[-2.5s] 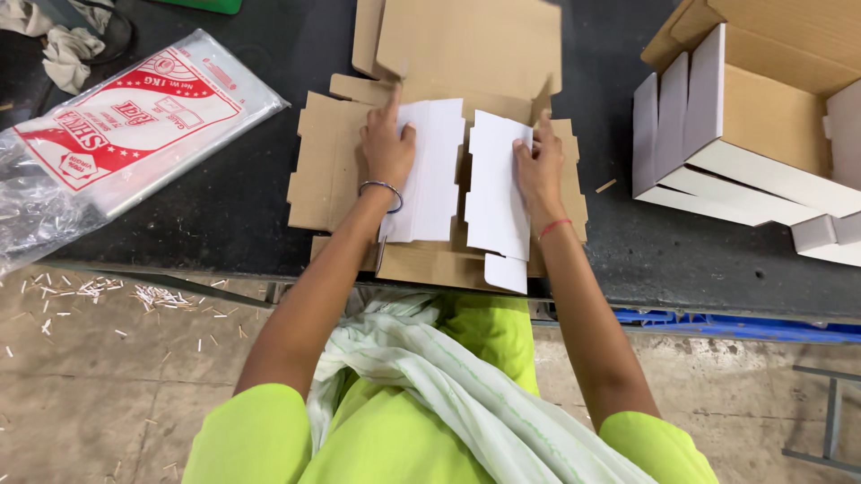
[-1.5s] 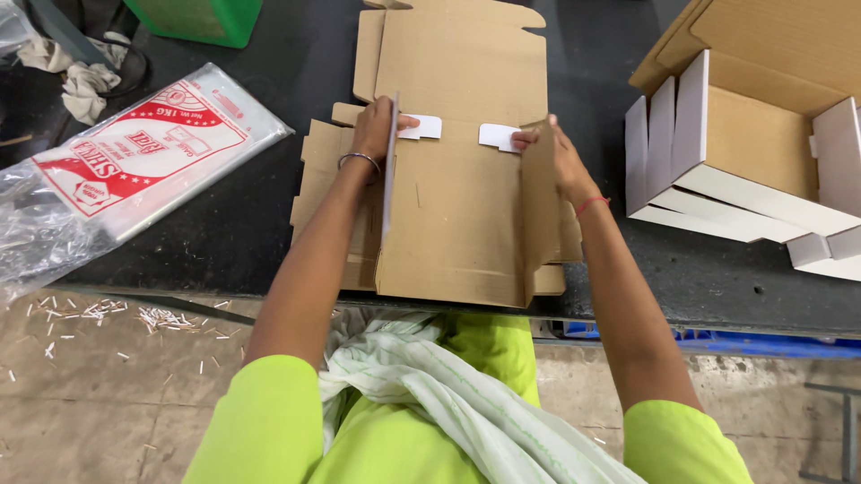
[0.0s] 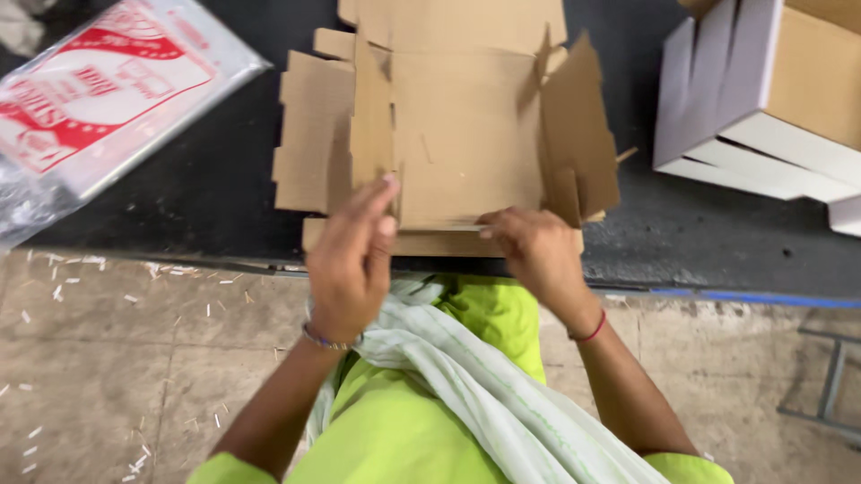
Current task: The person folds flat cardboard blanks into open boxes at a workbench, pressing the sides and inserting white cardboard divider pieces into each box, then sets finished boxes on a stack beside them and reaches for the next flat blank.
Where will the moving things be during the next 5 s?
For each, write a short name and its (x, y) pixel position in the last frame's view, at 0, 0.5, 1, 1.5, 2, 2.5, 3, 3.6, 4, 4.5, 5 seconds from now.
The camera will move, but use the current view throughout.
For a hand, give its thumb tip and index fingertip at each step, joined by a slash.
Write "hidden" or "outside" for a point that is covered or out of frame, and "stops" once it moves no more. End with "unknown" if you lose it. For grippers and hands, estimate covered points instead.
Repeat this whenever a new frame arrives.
white and brown cardboard box: (464, 134) (465, 123) (465, 126) (481, 125) (473, 131) (498, 85) (492, 82) (462, 75) (458, 71) (454, 88) (451, 115)
left hand: (383, 216)/(380, 185) outside (344, 28)/(377, 58) (416, 96)/(379, 66) (402, 106)/(377, 71) (438, 207)/(422, 191) (483, 170)/(459, 154) (380, 82)/(399, 35) (447, 153)/(461, 152) (432, 136)/(425, 120) (478, 253)/(440, 196)
right hand: (495, 235)/(485, 224) (490, 220)/(482, 216) (490, 223)/(480, 217) (463, 234)/(453, 219) (444, 233)/(460, 192) (514, 185)/(511, 167) (486, 176)/(507, 169) (522, 169)/(521, 146) (623, 106)/(599, 43) (552, 171)/(544, 164) (547, 205)/(527, 157)

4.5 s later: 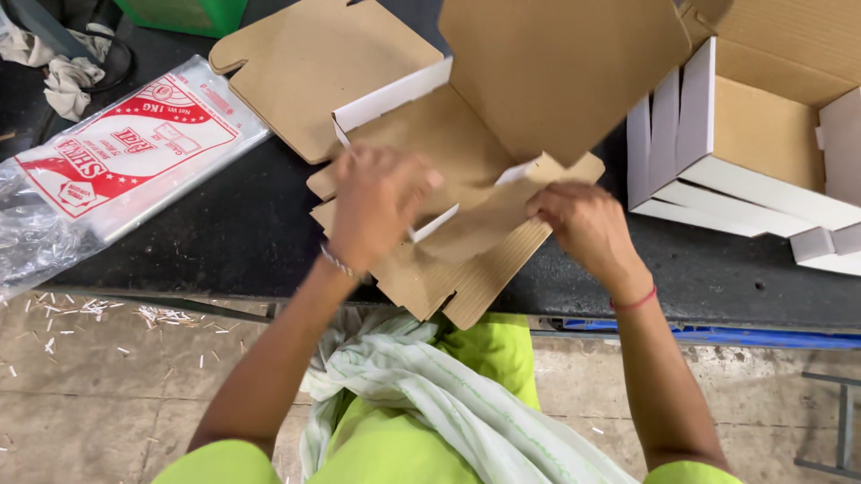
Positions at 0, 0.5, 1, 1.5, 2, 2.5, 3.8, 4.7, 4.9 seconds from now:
white and brown cardboard box: (451, 145) (449, 168) (443, 167) (439, 160) (430, 157) (427, 152) (439, 162) (440, 170) (436, 169)
left hand: (432, 186)/(425, 172) (475, 290)/(440, 238) (451, 258)/(436, 260) (433, 226)/(428, 190) (443, 236)/(442, 204) (442, 242)/(441, 203) (448, 242)/(447, 208) (463, 247)/(449, 247) (464, 242)/(448, 243)
right hand: (541, 216)/(533, 209) (539, 246)/(517, 203) (531, 227)/(510, 219) (506, 203)/(483, 173) (486, 228)/(479, 187) (414, 155)/(421, 190) (452, 189)/(484, 194) (471, 248)/(484, 222) (464, 249)/(493, 230)

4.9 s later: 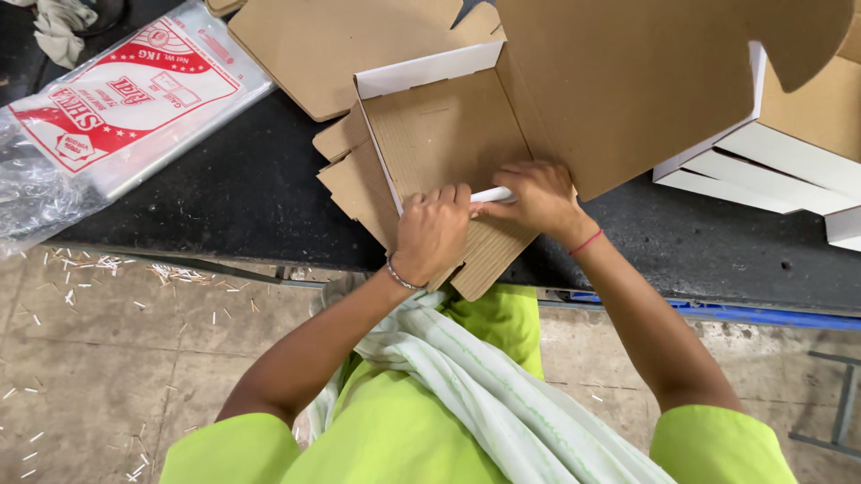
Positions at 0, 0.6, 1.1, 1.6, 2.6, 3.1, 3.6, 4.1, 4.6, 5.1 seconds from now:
white and brown cardboard box: (451, 128) (474, 146) (477, 145) (466, 115) (822, 94) stops
white and brown cardboard box: (334, 74) (334, 74) (334, 74) (334, 74) (422, 136) (423, 103) (424, 153) (444, 163) (453, 161) (448, 170)
stack of flat cardboard blanks: (363, 195) (363, 195) (363, 195) (363, 195) (424, 156) (434, 132) (432, 181) (443, 193) (300, 158) (300, 158)
left hand: (477, 207)/(460, 208) (422, 142)/(427, 129) (424, 138)/(422, 134) (367, 88)/(357, 86) (437, 277)/(462, 233) (397, 204)/(407, 165) (329, 205)/(273, 168) (317, 193)/(275, 166) (337, 215)/(341, 204) (455, 246)/(421, 187)
right hand: (477, 215)/(508, 195) (478, 232)/(482, 206) (442, 236)/(449, 230) (522, 210)/(516, 202) (618, 184)/(623, 160) (519, 175)/(560, 152) (578, 174)/(619, 150) (590, 193)/(620, 167) (583, 210)/(583, 191) (445, 239)/(471, 195)

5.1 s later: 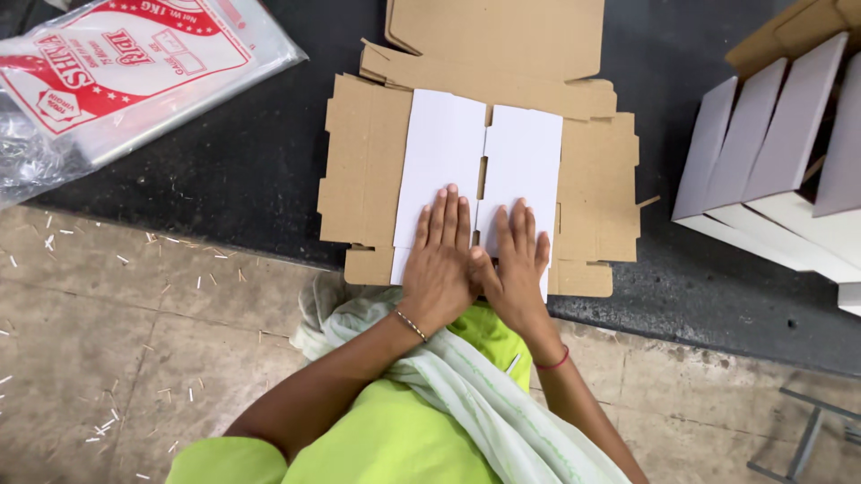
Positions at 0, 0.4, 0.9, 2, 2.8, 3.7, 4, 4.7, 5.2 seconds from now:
white and brown cardboard box: (482, 175) (475, 164) (479, 163) (474, 170) (473, 180) (474, 161) (481, 150) (484, 152) (491, 160)
left hand: (483, 259)/(458, 196) (444, 113)/(409, 84) (432, 109)/(408, 75) (419, 42)/(428, 64) (441, 328)/(445, 283) (441, 276)/(444, 231) (315, 60)/(361, 47) (384, 28)/(423, 70) (418, 97)/(396, 57)
right hand: (475, 251)/(506, 208) (601, 145)/(579, 136) (553, 149)/(589, 120) (579, 93)/(563, 113) (513, 336)/(522, 317) (508, 293)/(486, 273) (498, 254)/(490, 246) (496, 254)/(490, 248) (483, 268)/(447, 227)

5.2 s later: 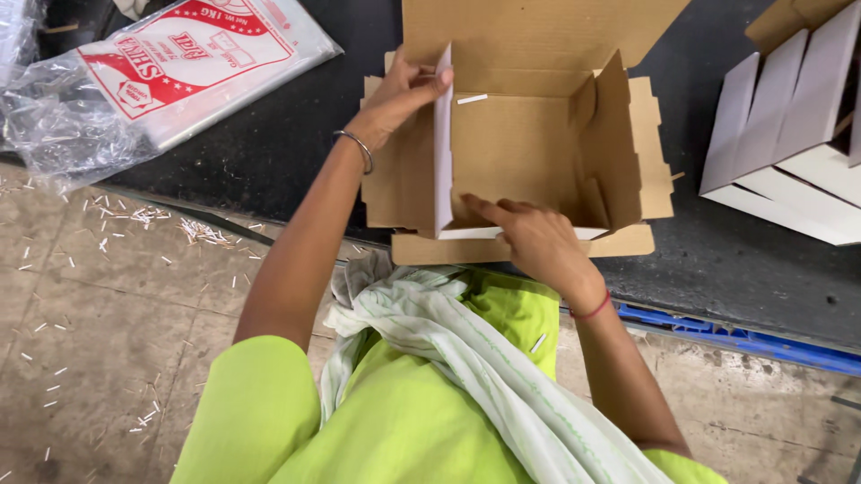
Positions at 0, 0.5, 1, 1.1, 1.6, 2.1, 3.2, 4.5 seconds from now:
white and brown cardboard box: (514, 151) (524, 150) (528, 137) (544, 125) (562, 114) (563, 111) (509, 97) (508, 85)
left hand: (446, 79)/(424, 48) (466, 117)/(437, 75) (461, 110)/(421, 61) (474, 140)/(432, 110) (542, 179)/(520, 160) (538, 180)/(519, 166) (486, 175)/(472, 144) (489, 141)/(474, 112)
right hand: (509, 239)/(474, 200) (492, 242)/(504, 224) (475, 213)/(478, 177) (536, 208)/(528, 182) (547, 197)/(558, 182) (541, 185)/(559, 184) (592, 186)/(593, 145) (574, 148)/(558, 103)

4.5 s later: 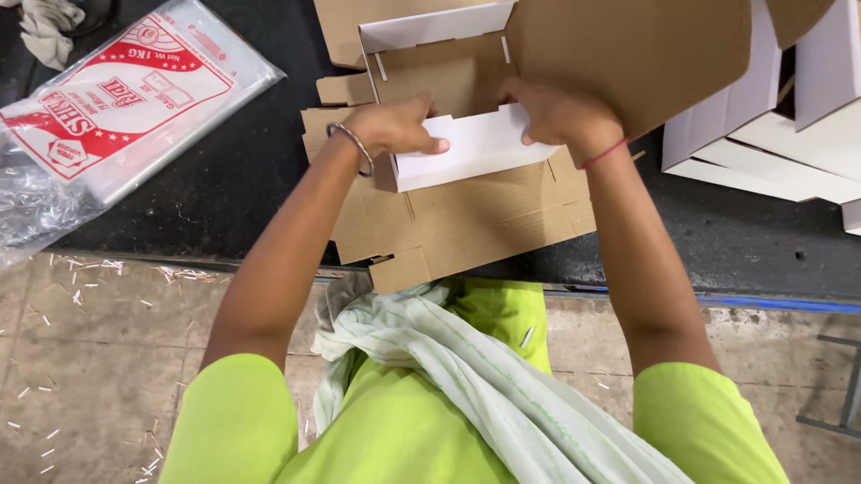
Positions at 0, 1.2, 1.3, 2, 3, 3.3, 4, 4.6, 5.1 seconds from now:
white and brown cardboard box: (457, 87) (450, 99) (449, 96) (455, 112) (455, 112) (455, 112) (455, 112) (462, 102) (505, 120)
left hand: (447, 146)/(428, 119) (482, 172)/(456, 164) (483, 176)/(459, 163) (361, 163)/(320, 124) (367, 157)/(336, 124) (369, 154)/(335, 121) (357, 165)/(323, 129) (339, 160)/(294, 113) (334, 103)/(297, 54)
right hand: (532, 142)/(509, 99) (470, 178)/(499, 152) (473, 181)/(499, 152) (510, 30)/(510, 38) (408, 68)/(416, 66) (428, 78)/(434, 79) (651, 299)/(656, 276) (440, 191)/(435, 183) (557, 210)/(563, 208)

